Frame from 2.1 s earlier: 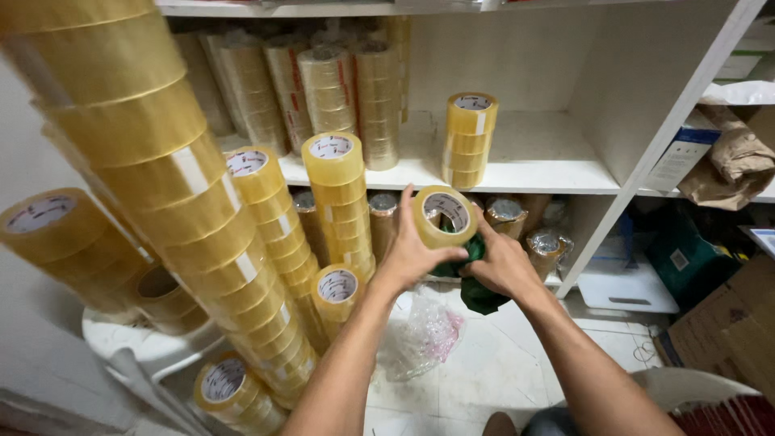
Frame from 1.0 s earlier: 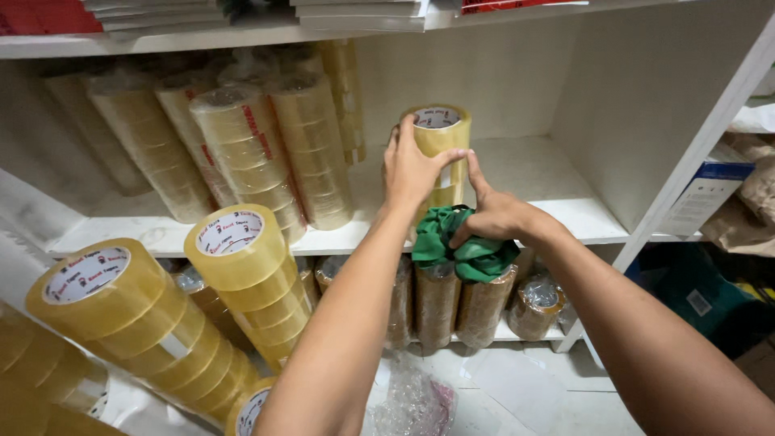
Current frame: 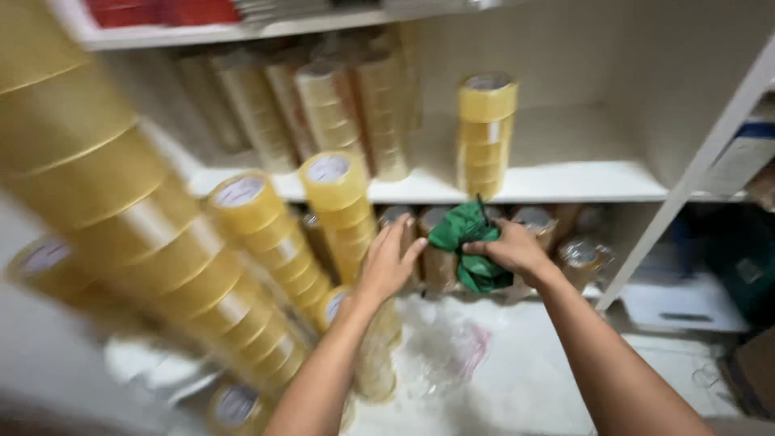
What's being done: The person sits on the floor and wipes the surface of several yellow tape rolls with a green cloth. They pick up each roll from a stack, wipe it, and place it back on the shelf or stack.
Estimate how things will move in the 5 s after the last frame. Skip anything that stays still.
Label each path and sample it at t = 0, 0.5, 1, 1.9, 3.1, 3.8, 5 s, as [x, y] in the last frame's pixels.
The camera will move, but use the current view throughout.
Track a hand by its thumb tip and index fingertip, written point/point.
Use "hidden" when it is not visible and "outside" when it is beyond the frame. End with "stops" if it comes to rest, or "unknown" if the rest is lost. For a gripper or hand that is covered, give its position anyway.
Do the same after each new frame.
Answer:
green cloth: [470, 245] [421, 292] [417, 266] [458, 265] [472, 281] [448, 271] [462, 259]
yellow tape roll: [337, 309] [351, 311] [369, 268] [403, 256] [413, 269] [410, 276] [416, 265]
left hand: [422, 240]/[409, 216] [387, 328]/[335, 281] [403, 268]/[347, 237] [408, 250]/[376, 231] [400, 265]/[412, 233] [416, 283]/[421, 268] [416, 278]/[411, 255]
right hand: [463, 247]/[483, 229] [416, 293]/[444, 270] [413, 272]/[435, 225] [458, 267]/[470, 224] [423, 299]/[472, 247] [465, 303]/[456, 243] [451, 289]/[468, 228]

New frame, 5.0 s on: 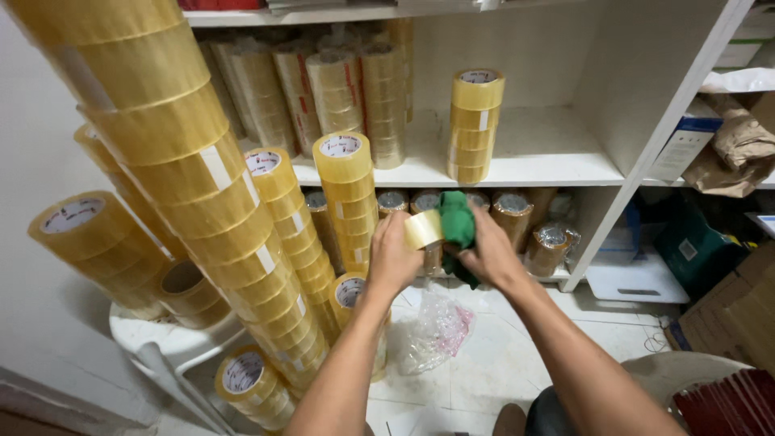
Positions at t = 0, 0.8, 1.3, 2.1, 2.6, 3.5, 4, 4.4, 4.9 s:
green cloth: [458, 230] [463, 217] [425, 237] [454, 218] [466, 234] [461, 220] [449, 227] [458, 235] [427, 240]
yellow tape roll: [423, 229] [432, 236] [403, 238] [421, 236] [429, 235] [419, 225] [409, 239] [418, 238] [407, 248]
left hand: [416, 248]/[412, 227] [435, 264]/[429, 228] [408, 253]/[409, 224] [419, 254]/[417, 218] [427, 254]/[421, 216] [419, 241]/[408, 220] [410, 243]/[398, 220] [418, 240]/[405, 220] [420, 255]/[407, 236]
right hand: [448, 256]/[462, 203] [461, 250]/[470, 195] [442, 266]/[434, 207] [447, 256]/[458, 193] [442, 254]/[466, 210] [435, 235]/[461, 185] [426, 247]/[448, 200] [431, 245]/[456, 212] [437, 268]/[434, 214]

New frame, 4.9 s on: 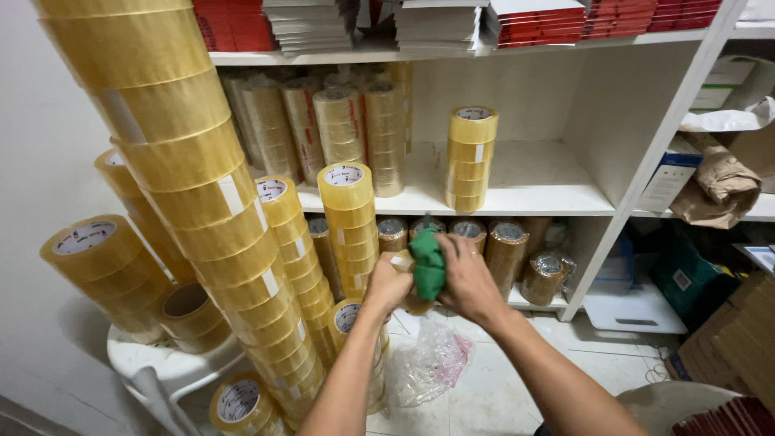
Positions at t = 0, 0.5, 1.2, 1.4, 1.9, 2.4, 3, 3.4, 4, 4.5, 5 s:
green cloth: [427, 264] [431, 250] [454, 261] [468, 256] [443, 253] [453, 270] [429, 261] [431, 270] [446, 260] [446, 257] [451, 268]
yellow tape roll: [408, 272] [407, 255] [411, 237] [434, 247] [410, 244] [427, 253] [401, 252] [410, 253] [424, 229] [415, 221] [403, 220]
left hand: [420, 279]/[408, 260] [412, 234]/[406, 240] [378, 215]/[385, 229] [410, 229]/[425, 240] [404, 213]/[408, 225] [449, 241]/[440, 244] [394, 218]/[393, 239] [427, 240]/[419, 240] [430, 218]/[401, 227] [399, 219]/[423, 216] [417, 229]/[375, 211]
right hand: [437, 292]/[434, 239] [445, 283]/[440, 225] [438, 274]/[454, 230] [443, 266]/[452, 227] [439, 268]/[444, 232] [448, 264]/[469, 240] [433, 292]/[427, 237] [436, 290]/[424, 253] [441, 264]/[456, 238] [453, 242]/[447, 239] [457, 290]/[470, 211]

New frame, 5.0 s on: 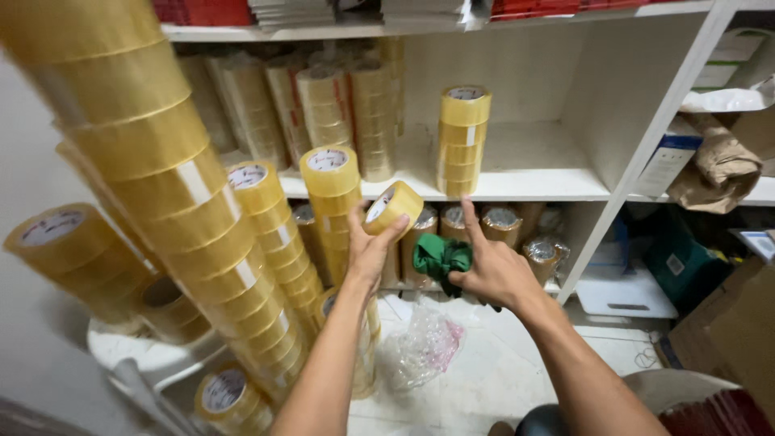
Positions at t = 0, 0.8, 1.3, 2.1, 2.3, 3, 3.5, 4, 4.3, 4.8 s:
green cloth: [442, 260] [487, 168] [480, 166] [478, 170] [477, 184] [431, 270] [421, 281] [438, 210] [448, 208] [452, 226]
yellow tape roll: [394, 210] [467, 78] [477, 86] stops
yellow tape roll: [329, 309] [329, 309] [329, 309] [329, 309] [329, 309] [329, 309] [344, 315] [324, 289] [282, 307] [297, 307]
left hand: [408, 220]/[365, 201] [482, 102]/[457, 82] [488, 105]/[465, 77] [477, 108]/[450, 70] [466, 131]/[434, 111] [381, 301]/[354, 268] [367, 329]/[334, 291] [419, 256]/[371, 221] [423, 254]/[372, 222] [391, 244]/[342, 226]
right hand: [448, 282]/[463, 201] [474, 162]/[507, 106] [464, 157]/[496, 108] [466, 163]/[495, 109] [468, 179]/[495, 131] [428, 273]/[449, 243] [420, 294]/[434, 258] [446, 238]/[455, 198] [449, 243]/[462, 200] [451, 250]/[462, 209]

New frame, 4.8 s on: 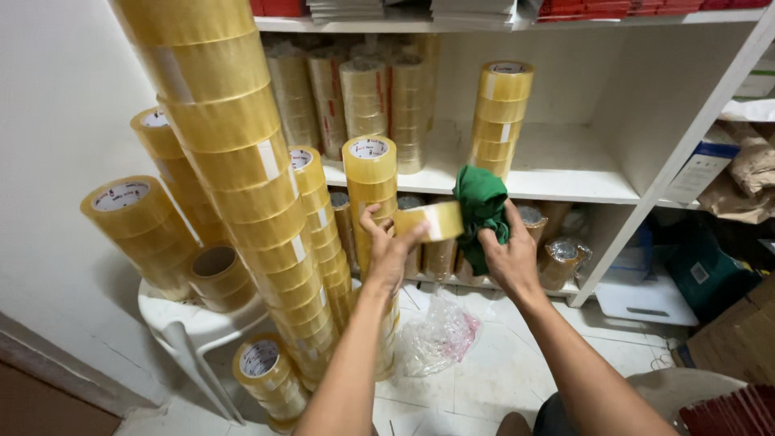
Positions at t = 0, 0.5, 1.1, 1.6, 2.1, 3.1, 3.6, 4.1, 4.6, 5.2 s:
green cloth: [481, 211] [461, 211] [490, 210] [469, 223] [451, 228] [429, 229] [447, 247] [445, 241] [440, 240] [464, 236]
yellow tape roll: [430, 223] [408, 207] [431, 207] [421, 235] [423, 259] [401, 241] [425, 231] [438, 216] [419, 207] [447, 204]
left hand: [422, 225]/[373, 207] [382, 199]/[381, 207] [392, 200]/[408, 197] [389, 205]/[399, 224] [405, 230]/[419, 241] [374, 212]/[384, 224] [409, 203]/[418, 216] [445, 208]/[429, 205] [415, 198]/[395, 202] [428, 195]/[405, 197]
right hand: [478, 233]/[491, 195] [459, 249]/[482, 207] [460, 235]/[509, 205] [460, 255]/[478, 213] [476, 253]/[461, 215] [445, 257]/[438, 216] [453, 257]/[451, 227] [450, 260]/[463, 232] [419, 288]/[458, 225] [455, 252]/[466, 224]

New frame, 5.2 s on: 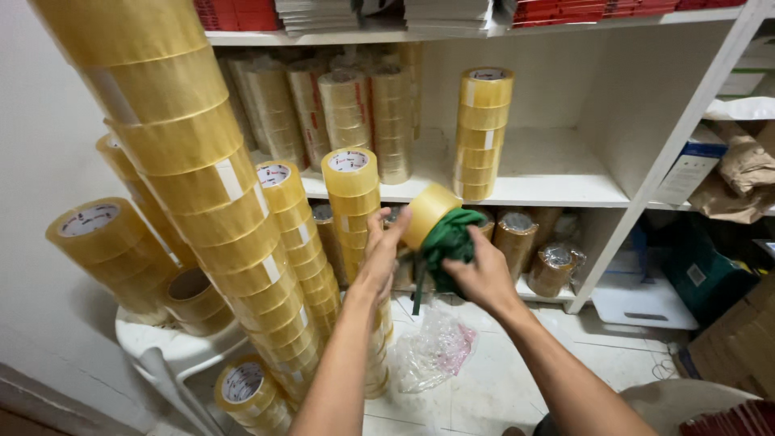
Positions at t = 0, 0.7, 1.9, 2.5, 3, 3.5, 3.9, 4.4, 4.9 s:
green cloth: [451, 247] [445, 255] [447, 241] [441, 225] [434, 290] [469, 222] [480, 165] [523, 179] [542, 186]
yellow tape roll: [430, 216] [422, 212] [383, 228] [404, 237] [388, 219] [455, 167] [481, 71] [493, 59] [491, 63]
left hand: [409, 206]/[388, 209] [406, 213]/[393, 208] [387, 225]/[367, 197] [416, 245]/[405, 216] [387, 209]/[343, 209] [471, 184]/[438, 152] [501, 85]/[460, 62] [514, 74]/[477, 50] [505, 90]/[471, 65]
right hand: [442, 264]/[453, 234] [447, 243]/[446, 253] [446, 275]/[450, 240] [439, 255]/[452, 215] [434, 315]/[436, 244] [466, 228]/[491, 163] [475, 175]/[506, 111] [520, 184]/[558, 150] [533, 193]/[576, 176]

